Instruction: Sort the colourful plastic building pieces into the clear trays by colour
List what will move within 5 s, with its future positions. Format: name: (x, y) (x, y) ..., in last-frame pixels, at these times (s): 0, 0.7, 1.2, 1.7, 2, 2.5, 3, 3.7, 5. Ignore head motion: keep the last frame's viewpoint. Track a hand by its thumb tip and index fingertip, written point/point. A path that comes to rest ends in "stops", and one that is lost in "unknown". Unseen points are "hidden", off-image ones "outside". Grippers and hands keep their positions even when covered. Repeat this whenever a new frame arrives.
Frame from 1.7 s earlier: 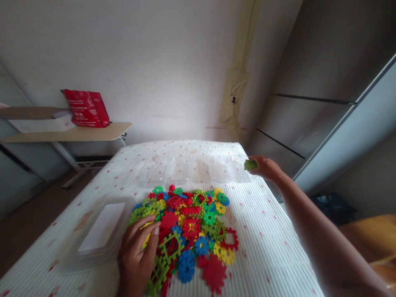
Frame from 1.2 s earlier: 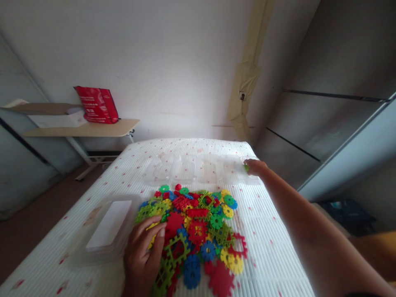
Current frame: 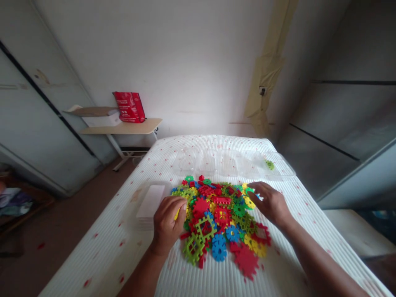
solid red toothed tile: (201, 206) (201, 206) (201, 206) (202, 205) (205, 204) (201, 197) (193, 190) (190, 192) (204, 203)
left hand: (182, 207)/(188, 203) (188, 213)/(194, 211) (194, 212)/(198, 206) (204, 209)/(201, 203) (208, 211)/(200, 204) (200, 206)/(198, 192) (195, 195)/(192, 182) (190, 199)/(187, 184) (203, 213)/(201, 192)
right hand: (251, 192)/(247, 188) (253, 194)/(251, 194) (253, 195)/(250, 195) (253, 195)/(250, 194) (254, 195)/(250, 195) (252, 195)/(249, 194) (245, 194)/(242, 194) (251, 195)/(249, 194) (225, 199)/(226, 205)

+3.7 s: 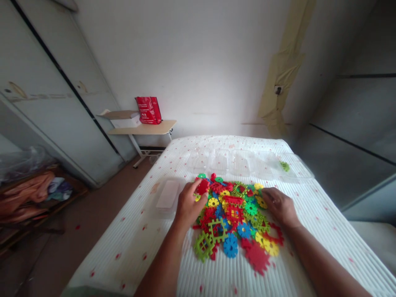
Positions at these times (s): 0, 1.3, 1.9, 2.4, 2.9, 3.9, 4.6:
solid red toothed tile: (203, 187) (216, 198) (226, 208) (226, 206) (217, 197) (214, 195) (225, 197)
solid red toothed tile: (257, 257) (257, 257) (257, 257) (257, 257) (255, 255) (226, 199) (225, 197)
left hand: (203, 193)/(201, 180) (216, 207)/(214, 187) (223, 216)/(228, 196) (222, 214)/(226, 195) (215, 205)/(216, 186) (215, 206)/(212, 186) (221, 206)/(227, 187)
right hand: (264, 195)/(261, 194) (236, 196)/(238, 202) (232, 200)/(231, 202) (234, 195)/(234, 202) (261, 257)/(243, 241) (231, 205)/(222, 188) (250, 195)/(246, 190)

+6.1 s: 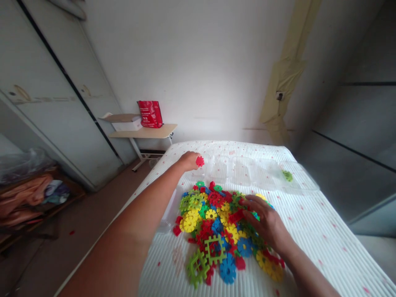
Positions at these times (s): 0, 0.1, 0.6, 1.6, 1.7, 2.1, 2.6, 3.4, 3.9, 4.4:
lime green lattice tile: hidden hidden hidden hidden hidden hidden hidden (270, 236) (277, 230) (299, 233)
lime green square frame piece: (215, 249) (215, 249) (215, 249) (215, 249) (216, 248) (231, 234) (228, 238) stops
lime green lattice tile: (198, 268) (198, 268) (198, 268) (198, 268) (202, 267) (220, 246) (212, 250) stops
left hand: (196, 168)/(200, 159) (197, 169)/(202, 158) (200, 169)/(203, 164) outside/(217, 243) (212, 284)/(218, 239) (232, 262)/(232, 220) (200, 223)/(205, 221) stops
right hand: (246, 212)/(242, 204) (247, 211)/(242, 204) (246, 214)/(241, 205) (266, 201)/(262, 198) (264, 202)/(260, 199) (266, 200)/(261, 199) (236, 202)/(241, 195) (265, 238)/(263, 222) (278, 235)/(272, 218) (305, 237)/(290, 221)

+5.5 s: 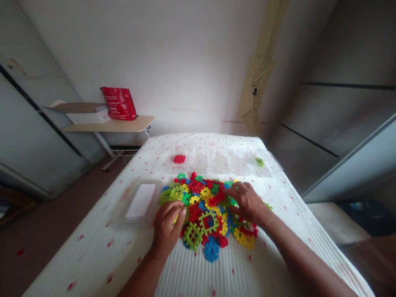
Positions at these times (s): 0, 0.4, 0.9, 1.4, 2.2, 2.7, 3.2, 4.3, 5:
lime green lattice tile: (268, 207) (268, 207) (268, 207) (268, 207) (274, 196) (269, 180) (265, 170) stops
solid lime green toothed tile: (231, 200) (226, 199) (249, 187) (266, 208) (273, 194) (268, 181) (265, 170) stops
lime green square frame piece: (209, 222) (209, 222) (209, 222) (209, 222) (209, 222) (209, 222) (209, 222) (206, 225) (194, 236)
right hand: (231, 205)/(223, 195) (226, 204)/(217, 191) (251, 194)/(246, 181) (269, 213)/(266, 203) (274, 198)/(271, 185) unknown

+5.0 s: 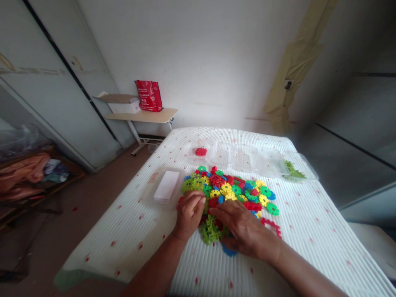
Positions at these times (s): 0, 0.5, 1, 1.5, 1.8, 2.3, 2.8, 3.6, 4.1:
lime green square frame piece: (217, 226) (210, 233) (228, 213) (290, 199) (289, 199) (309, 167) (294, 170) (297, 172) (297, 172)
lime green lattice tile: (210, 231) (207, 236) (227, 215) (290, 200) (289, 200) (309, 168) (294, 171) (297, 172) (297, 172)
left hand: (202, 199)/(206, 199) (197, 196)/(203, 198) (198, 197)/(201, 198) (200, 198)/(203, 200) (200, 199)/(203, 197) (200, 199)/(202, 200) (201, 201)/(204, 201) (201, 200)/(205, 202) (210, 206)/(211, 207)
right hand: (223, 239)/(210, 215) (213, 247)/(202, 226) (234, 225)/(224, 201) (289, 202)/(289, 191) (288, 204)/(287, 190) (309, 175)/(305, 163) (295, 173)/(288, 165) (284, 190)/(281, 191) (281, 191)/(279, 191)

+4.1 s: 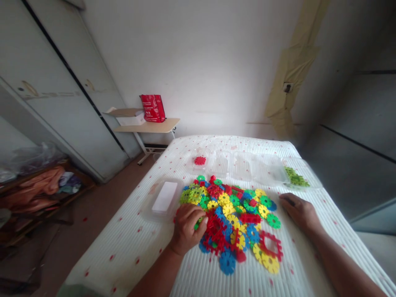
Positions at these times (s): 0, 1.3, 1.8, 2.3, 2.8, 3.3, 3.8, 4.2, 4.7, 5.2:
red lattice tile: (214, 191) (216, 191) (211, 204) (210, 220) (214, 230) (212, 231) (213, 246) (214, 244) (192, 188) (197, 169)
left hand: (205, 219)/(206, 220) (214, 199)/(213, 183) (198, 205)/(214, 192) (202, 229)/(208, 208) (211, 242)/(212, 218) (207, 238)/(210, 215) (210, 256)/(211, 231) (211, 255)/(212, 230) (194, 197)/(192, 180) (196, 161)/(192, 157)

